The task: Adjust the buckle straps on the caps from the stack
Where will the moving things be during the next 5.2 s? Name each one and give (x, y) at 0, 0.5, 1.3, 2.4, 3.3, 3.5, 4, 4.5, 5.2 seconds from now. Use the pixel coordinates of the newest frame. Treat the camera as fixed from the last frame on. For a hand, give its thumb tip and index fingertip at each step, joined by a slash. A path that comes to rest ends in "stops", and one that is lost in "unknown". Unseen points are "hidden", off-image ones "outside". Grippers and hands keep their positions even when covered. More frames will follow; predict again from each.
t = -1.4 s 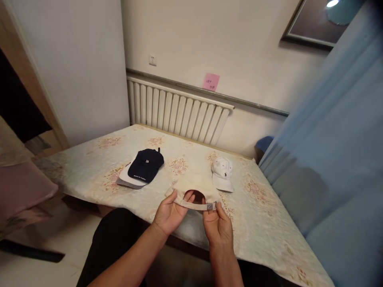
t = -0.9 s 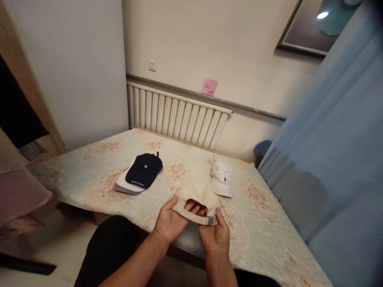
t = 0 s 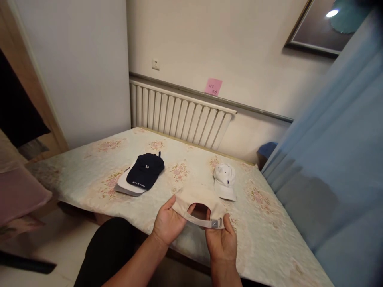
beige baseball cap: (199, 203) (201, 203) (200, 204) (201, 206) (200, 206) (200, 206) (202, 206) (205, 208) (208, 211)
left hand: (176, 195)/(183, 187) (176, 194)/(186, 186) (176, 196)/(186, 188) (176, 195)/(189, 190) (178, 196)/(189, 191) (180, 196)/(191, 191) (181, 197)/(191, 190) (185, 198)/(195, 193) (187, 200)/(197, 196)
right hand: (226, 212)/(223, 204) (229, 213)/(226, 205) (226, 213)/(225, 206) (227, 214)/(224, 207) (220, 215)/(218, 208) (223, 215)/(220, 207) (227, 214)/(223, 208) (195, 220)/(199, 206) (204, 215)/(204, 208)

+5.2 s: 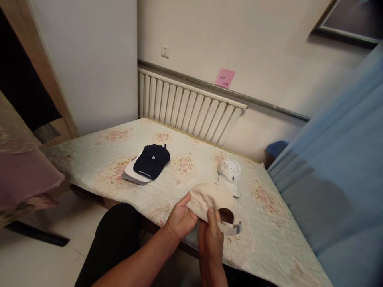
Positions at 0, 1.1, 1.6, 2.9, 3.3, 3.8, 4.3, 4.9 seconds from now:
beige baseball cap: (214, 205) (201, 200) (202, 202) (204, 199) (205, 199) (204, 200) (205, 198) (193, 185)
left hand: (192, 192)/(203, 189) (185, 188)/(194, 183) (189, 192)/(196, 186) (185, 191)/(192, 182) (195, 202)/(196, 183) (181, 193)/(197, 184) (173, 182)/(195, 182) (179, 175)/(189, 178)
right hand: (210, 208)/(210, 202) (226, 206)/(224, 194) (218, 206)/(217, 195) (221, 209)/(220, 198) (219, 207)/(220, 197) (221, 206)/(223, 197) (225, 204)/(225, 195) (208, 185)/(208, 182)

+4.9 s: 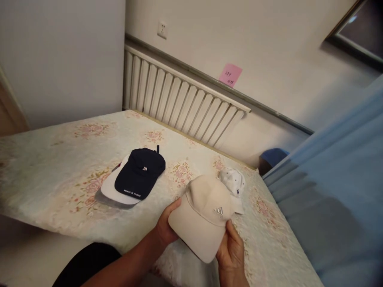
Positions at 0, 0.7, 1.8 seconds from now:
beige baseball cap: (203, 214) (195, 216) (194, 223)
right hand: (226, 216)/(222, 209) (215, 217)/(213, 212) (216, 221)/(212, 214)

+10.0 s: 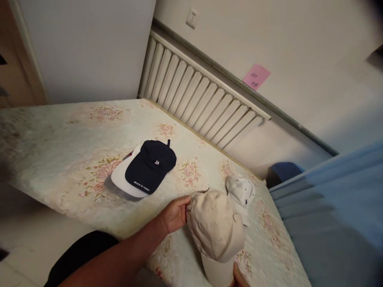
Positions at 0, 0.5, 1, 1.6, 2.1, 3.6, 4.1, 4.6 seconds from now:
beige baseball cap: (216, 231) (219, 242) (216, 241) (214, 210) (206, 209) (215, 173) (215, 177) (215, 180)
left hand: (192, 198)/(201, 196) (194, 199)/(205, 207) (195, 202)/(202, 202) (197, 212)/(199, 203) (192, 196)/(195, 193) unknown

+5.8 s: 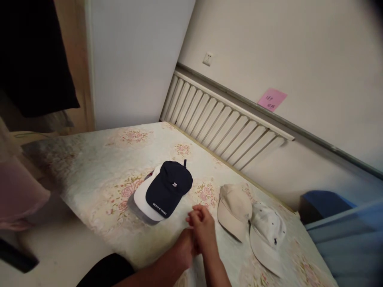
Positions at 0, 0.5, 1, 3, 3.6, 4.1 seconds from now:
navy baseball cap: (169, 187) (170, 183) (191, 177) outside outside outside
right hand: (194, 214)/(194, 208) (164, 210)/(167, 188) (196, 193)/(196, 183) unknown

